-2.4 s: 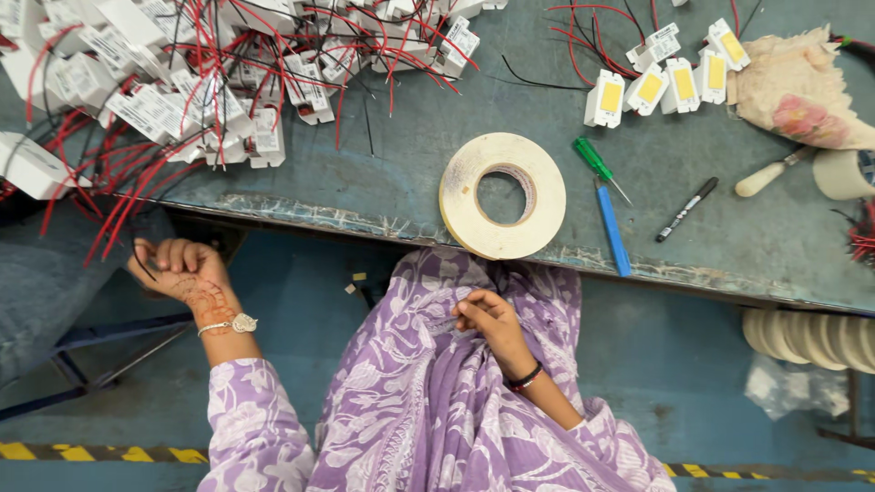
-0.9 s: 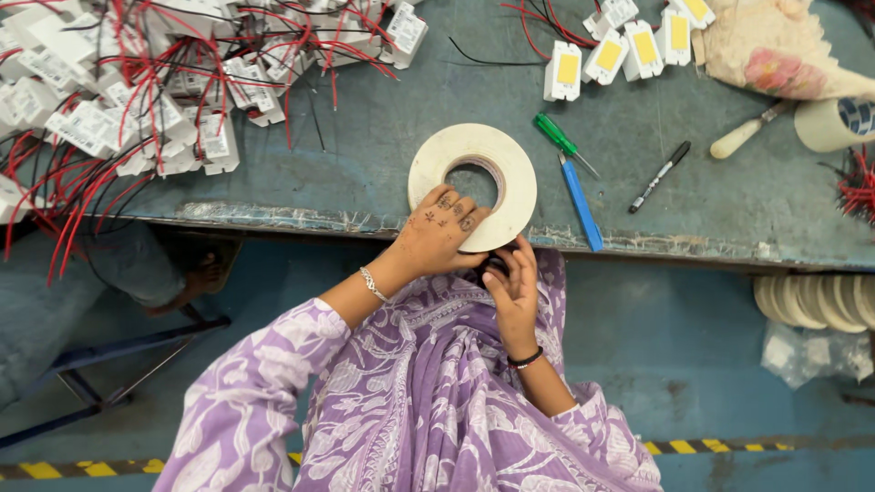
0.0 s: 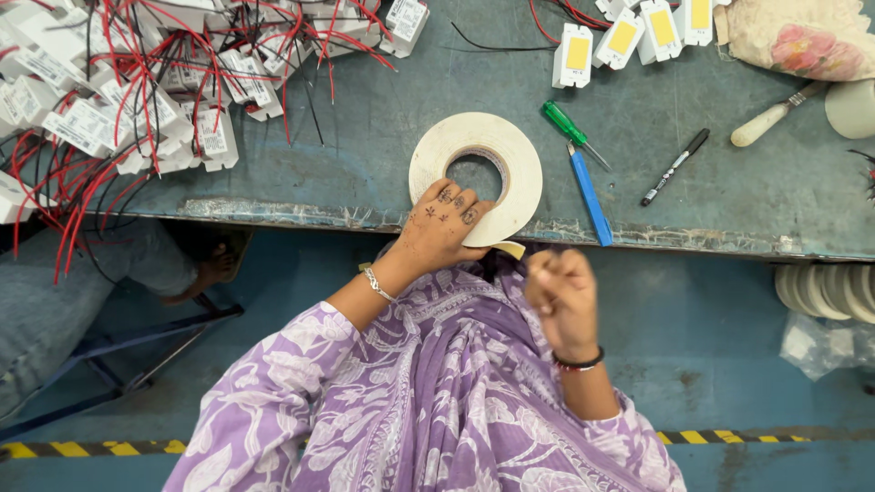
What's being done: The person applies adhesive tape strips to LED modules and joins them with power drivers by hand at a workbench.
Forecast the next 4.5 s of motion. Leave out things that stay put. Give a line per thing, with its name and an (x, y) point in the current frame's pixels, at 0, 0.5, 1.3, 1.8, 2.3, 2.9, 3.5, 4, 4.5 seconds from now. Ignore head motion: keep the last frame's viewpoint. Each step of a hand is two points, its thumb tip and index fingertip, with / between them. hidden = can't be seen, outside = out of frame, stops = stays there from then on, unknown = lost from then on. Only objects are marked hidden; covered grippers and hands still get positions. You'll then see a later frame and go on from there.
yellow tape strip: (510, 249) (504, 254) (508, 254) (562, 268) (597, 299) (479, 301) (492, 297) (504, 296) (539, 265)
left hand: (487, 247)/(490, 203) (483, 247)/(488, 203) (492, 263)/(489, 209) (490, 260)/(489, 211) (487, 252)/(485, 210) (465, 240)/(455, 185) outside (366, 7)/outside (455, 233)/(475, 216)
right hand: (544, 276)/(564, 283) (511, 268)/(536, 274) (540, 249)/(555, 255) (566, 273)/(573, 282) (606, 302)/(620, 310) (504, 300)/(501, 299) (515, 289)/(508, 292) (525, 290)/(525, 290) (564, 262)/(558, 261)

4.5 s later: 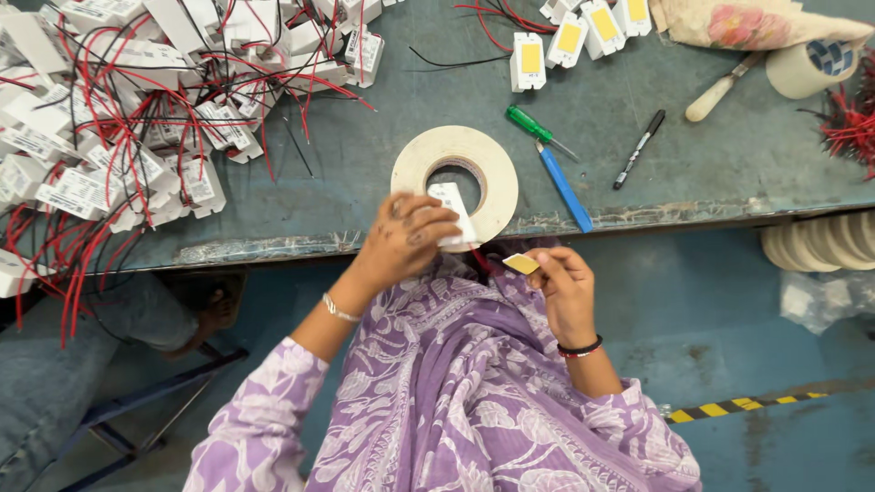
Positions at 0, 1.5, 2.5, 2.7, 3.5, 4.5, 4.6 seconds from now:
roll of double-sided foam tape: (454, 187) (454, 187) (454, 187) (454, 187) (435, 186) stops
yellow tape strip: (521, 264) (454, 236) (458, 229) (502, 162) hidden hidden hidden
white LED driver with wires: (451, 216) (452, 240) (459, 231) (502, 165) hidden hidden hidden
left hand: (436, 244)/(453, 225) (444, 227)/(466, 204) (441, 209)/(453, 186) (432, 201)/(437, 171) (446, 255)/(430, 217) (429, 235)/(425, 184) (391, 177)/(387, 142)
right hand: (545, 258)/(540, 257) (470, 240)/(461, 232) (459, 254)/(467, 214) (507, 187)/(519, 146) (448, 296)/(450, 277) (562, 280)/(578, 275) (546, 287)/(561, 283)

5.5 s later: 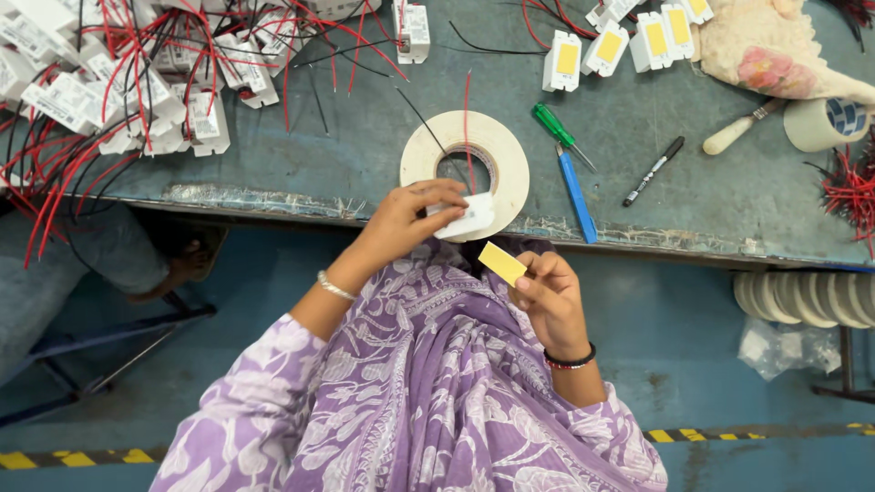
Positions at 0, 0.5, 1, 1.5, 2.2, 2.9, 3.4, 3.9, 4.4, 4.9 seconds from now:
roll of double-sided foam tape: (463, 174) (463, 174) (463, 174) (463, 174) (463, 174) (463, 174) (462, 179) (448, 175) (451, 175) (470, 267)
yellow tape strip: (502, 264) (479, 231) (470, 220) (471, 223) (467, 224) (613, 68) outside hidden hidden hidden
white LED driver with wires: (462, 215) (462, 217) (465, 219) (465, 220) (462, 222) (615, 67) (657, 2) (657, 2) hidden hidden
left hand: (455, 213)/(460, 197) (458, 245)/(466, 198) (458, 247)/(467, 200) (458, 250)/(468, 201) (460, 220)/(466, 200) (458, 215)/(460, 190) (439, 244)/(451, 194) (445, 248)/(448, 193) (443, 251)/(448, 205) (458, 300)/(454, 269)
right hand: (523, 285)/(541, 284) (507, 241)/(522, 238) (490, 223)/(501, 225) (490, 222)/(504, 218) (485, 226)/(506, 232) (606, 131)/(642, 98) (485, 276)/(485, 266) (458, 278)/(468, 250) (465, 290)/(466, 278) (521, 283)/(530, 285)

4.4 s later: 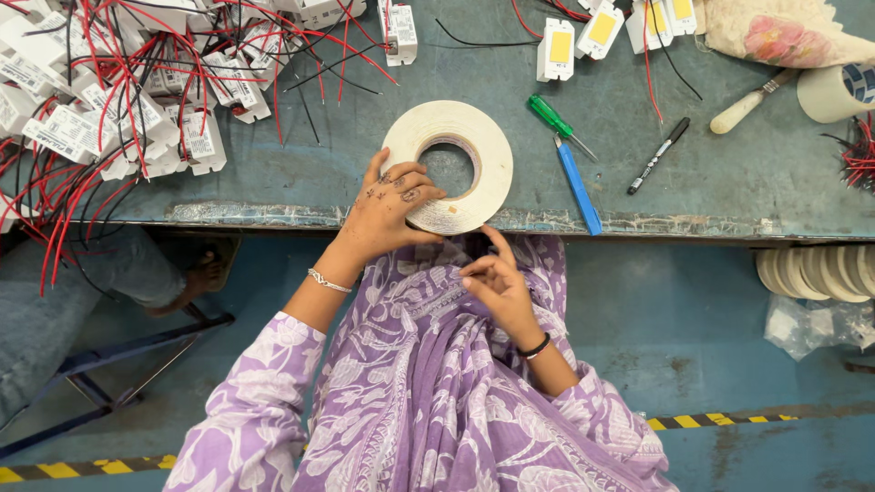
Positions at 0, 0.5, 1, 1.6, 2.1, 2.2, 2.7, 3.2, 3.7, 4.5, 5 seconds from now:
roll of double-sided foam tape: (446, 167) (467, 262) (440, 274) (419, 187) (416, 183) (418, 183) (439, 156) (436, 165) stops
yellow tape strip: hidden hidden hidden hidden (468, 247) (468, 249) (546, 248) (459, 286) (462, 294) (414, 321) (405, 329)
white LED driver with wires: (399, 34) (399, 34) (399, 34) (399, 34) (399, 34) (399, 34) (399, 34) (382, 17) (435, 245) (412, 321) (398, 340)
left hand: (442, 245)/(444, 198) (457, 296)/(452, 264) (453, 325)/(430, 274) (450, 248)/(432, 214) (452, 247)/(435, 213) (451, 249)/(435, 215) (471, 229)/(458, 178) (401, 56)/(397, 32) (399, 224)/(409, 216) (386, 314)/(402, 301) (377, 328)/(391, 314)
right hand: (468, 282)/(468, 271) (522, 275)/(531, 276) (487, 307)/(495, 300) (463, 283)/(464, 274) (473, 258)/(485, 260) (475, 261)/(488, 263) (563, 262)/(579, 259) (479, 299)/(491, 296) (486, 299)/(501, 299) (428, 320)/(437, 323) (413, 330)/(426, 335)

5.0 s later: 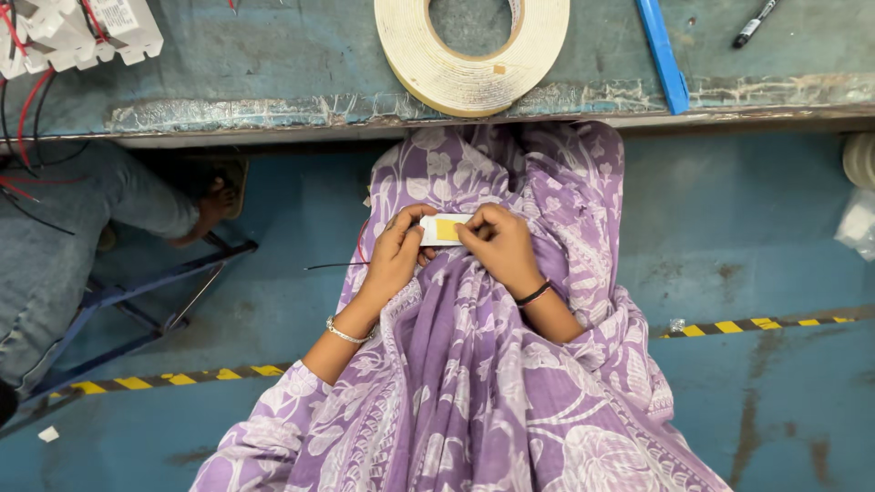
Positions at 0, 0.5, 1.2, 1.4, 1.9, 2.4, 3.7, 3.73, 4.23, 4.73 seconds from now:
yellow tape strip: (448, 230) (447, 240) (450, 249) (496, 212) hidden hidden hidden hidden hidden hidden
white LED driver with wires: (446, 230) (443, 251) (452, 262) (503, 226) (655, 67) outside stops
yellow tape strip: hidden hidden hidden hidden hidden hidden (558, 195) (551, 194) (531, 212) (532, 247)
white LED driver with wires: hidden hidden hidden hidden hidden hidden hidden hidden outside (426, 206)
left hand: (417, 229)/(431, 213) (412, 236)/(430, 222) (426, 234)/(431, 222) (408, 222)/(420, 212) (437, 167)/(427, 126) (481, 140)/(473, 61) (2, 29)/outside outside outside (388, 185)/(411, 164)
right hand: (458, 230)/(473, 235) (461, 252)/(463, 228) (461, 269)/(455, 238) (509, 239)/(506, 198) (553, 157)/(590, 109) (486, 188)/(509, 144) (578, 211)/(591, 204) (574, 213)/(588, 206) (553, 225)/(568, 217) (552, 256)/(574, 250)

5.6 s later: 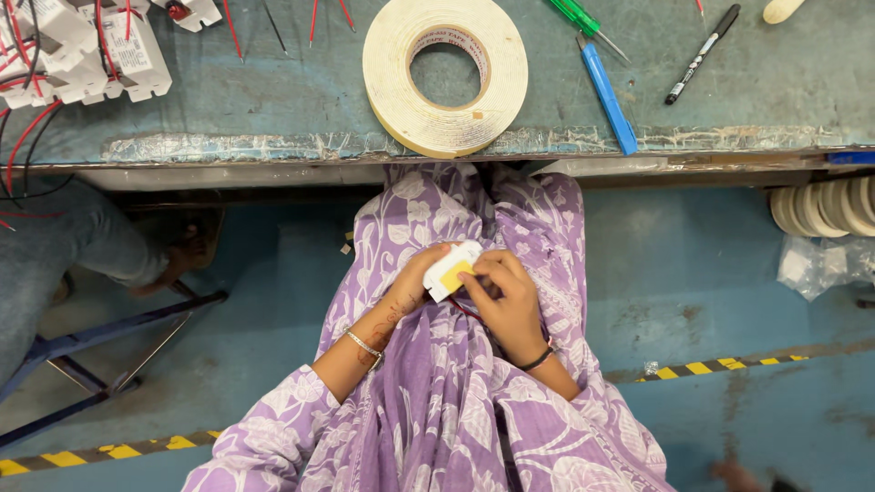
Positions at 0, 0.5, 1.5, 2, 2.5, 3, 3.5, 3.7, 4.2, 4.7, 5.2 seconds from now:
roll of double-sided foam tape: (444, 72) (444, 72) (444, 72) (444, 72) (453, 76) (453, 83) (434, 82) stops
yellow tape strip: (457, 276) (454, 275) outside outside outside outside outside outside outside outside hidden
white LED driver with wires: (453, 271) (455, 271) outside outside outside outside outside outside outside outside hidden
yellow tape strip: hidden hidden hidden hidden hidden (500, 165) (558, 226) (560, 239) (530, 229) (491, 271) (460, 279)
white LED driver with wires: hidden hidden hidden hidden hidden hidden hidden hidden hidden (390, 228) (453, 268)
left hand: (444, 246)/(466, 245) (444, 243)/(469, 246) (451, 253)/(470, 229) (435, 142)/(422, 70) (494, 156)/(477, 113) (488, 164)/(480, 129) (476, 180)/(464, 125) (356, 142)/(310, 93) outside (339, 210)/(375, 191) (429, 244)/(455, 250)
right hand: (465, 278)/(475, 271) (468, 272)/(482, 257) (624, 98)/(629, 82) (456, 213)/(458, 185) (478, 200)/(484, 171) (512, 187)/(527, 181) (589, 252)/(589, 223) (592, 253)/(586, 238) (564, 235)/(559, 231) (518, 279)/(522, 267) (478, 281)/(488, 281)

